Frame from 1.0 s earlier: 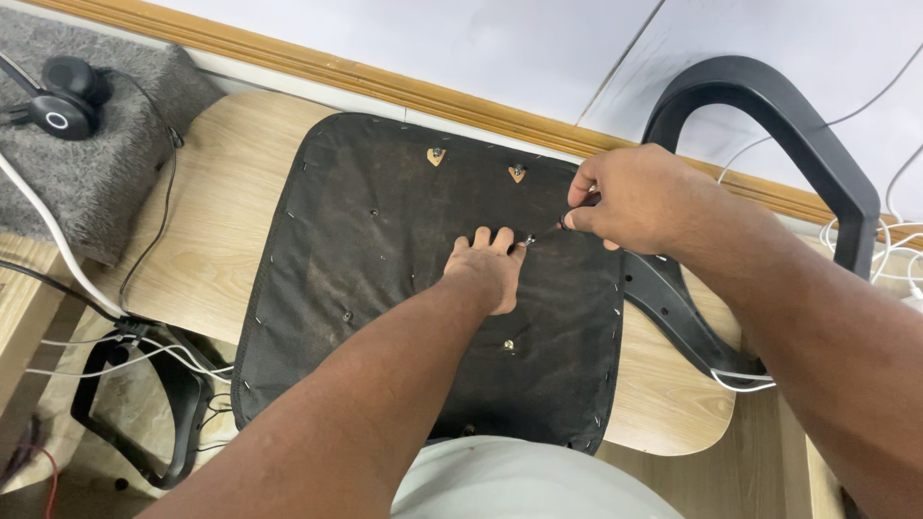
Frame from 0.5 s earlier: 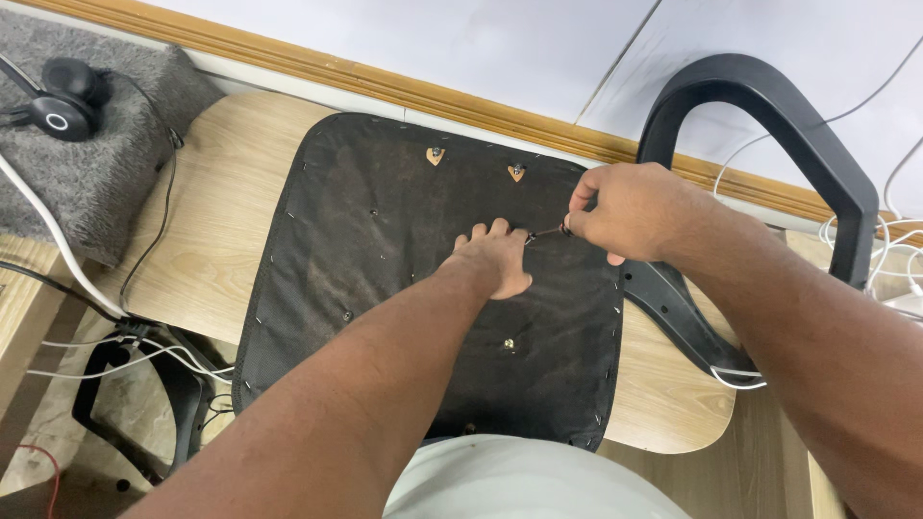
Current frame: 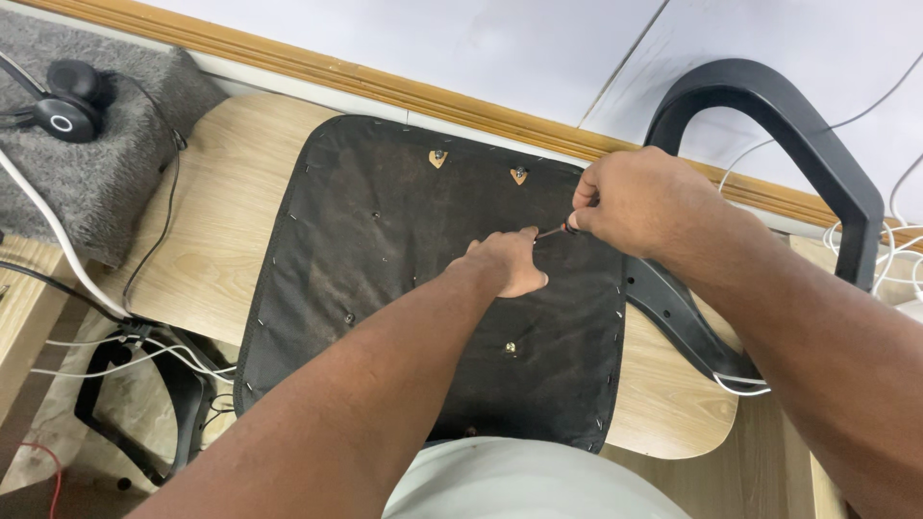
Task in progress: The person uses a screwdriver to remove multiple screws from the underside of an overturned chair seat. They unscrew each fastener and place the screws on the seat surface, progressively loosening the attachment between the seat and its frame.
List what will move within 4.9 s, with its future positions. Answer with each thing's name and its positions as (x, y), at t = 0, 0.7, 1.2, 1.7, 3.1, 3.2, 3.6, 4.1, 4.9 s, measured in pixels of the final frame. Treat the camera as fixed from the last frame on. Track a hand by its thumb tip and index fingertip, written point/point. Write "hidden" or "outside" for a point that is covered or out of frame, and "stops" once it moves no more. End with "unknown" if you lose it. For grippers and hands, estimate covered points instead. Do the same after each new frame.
screwdriver with red and black handle: (570, 225) (576, 232) (608, 269) (591, 295) (582, 285) (582, 286) (526, 276) (427, 422) (427, 422)
silver screw: (535, 241) (538, 243) (536, 244) (533, 244) (533, 244) (533, 244) (533, 244) (533, 244) (520, 254)
left hand: (541, 281)/(532, 231) (541, 302)/(530, 229) (520, 308)/(530, 240) (509, 339)/(536, 298) (489, 285)/(490, 278) (499, 280)/(496, 279) (495, 274)/(498, 267) (437, 285)/(444, 279) (427, 283)/(433, 271)
right hand: (579, 226)/(591, 222) (580, 210)/(595, 219) (613, 245)/(621, 248) (592, 279)/(600, 282) (584, 253)/(586, 257) (583, 256)/(586, 260) (528, 253)/(531, 247) (530, 271)/(542, 236) (532, 251)/(528, 247)

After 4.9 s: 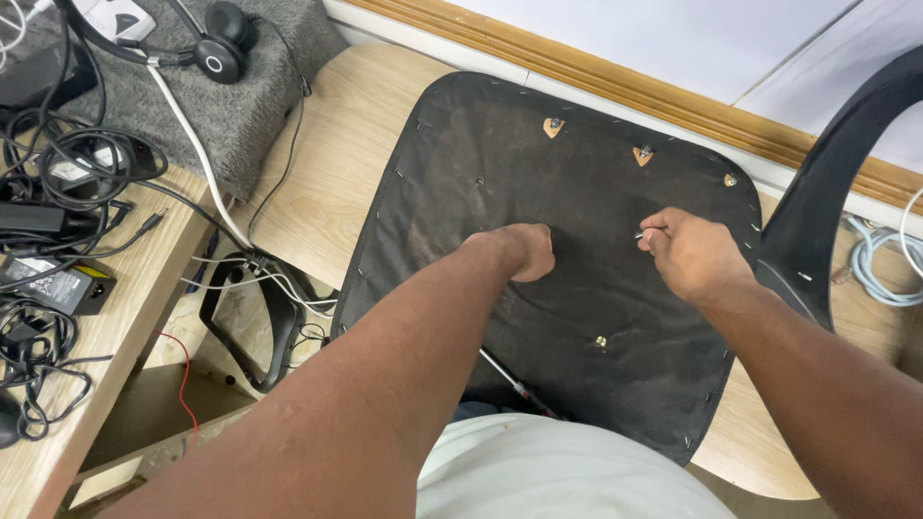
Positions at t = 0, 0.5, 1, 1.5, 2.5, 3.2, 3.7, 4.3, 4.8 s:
right hand: (653, 233)/(647, 229) (641, 242)/(644, 230) stops

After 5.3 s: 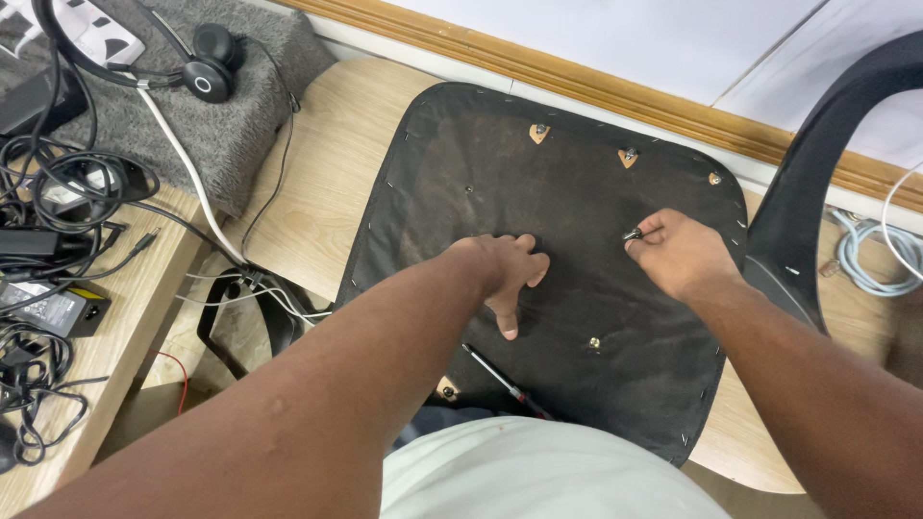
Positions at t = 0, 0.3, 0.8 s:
left hand: (507, 340)/(534, 284) (526, 323)/(530, 291) (533, 350)/(538, 293)
right hand: (631, 250)/(645, 238) (636, 270)/(661, 245) (632, 304)/(654, 273)

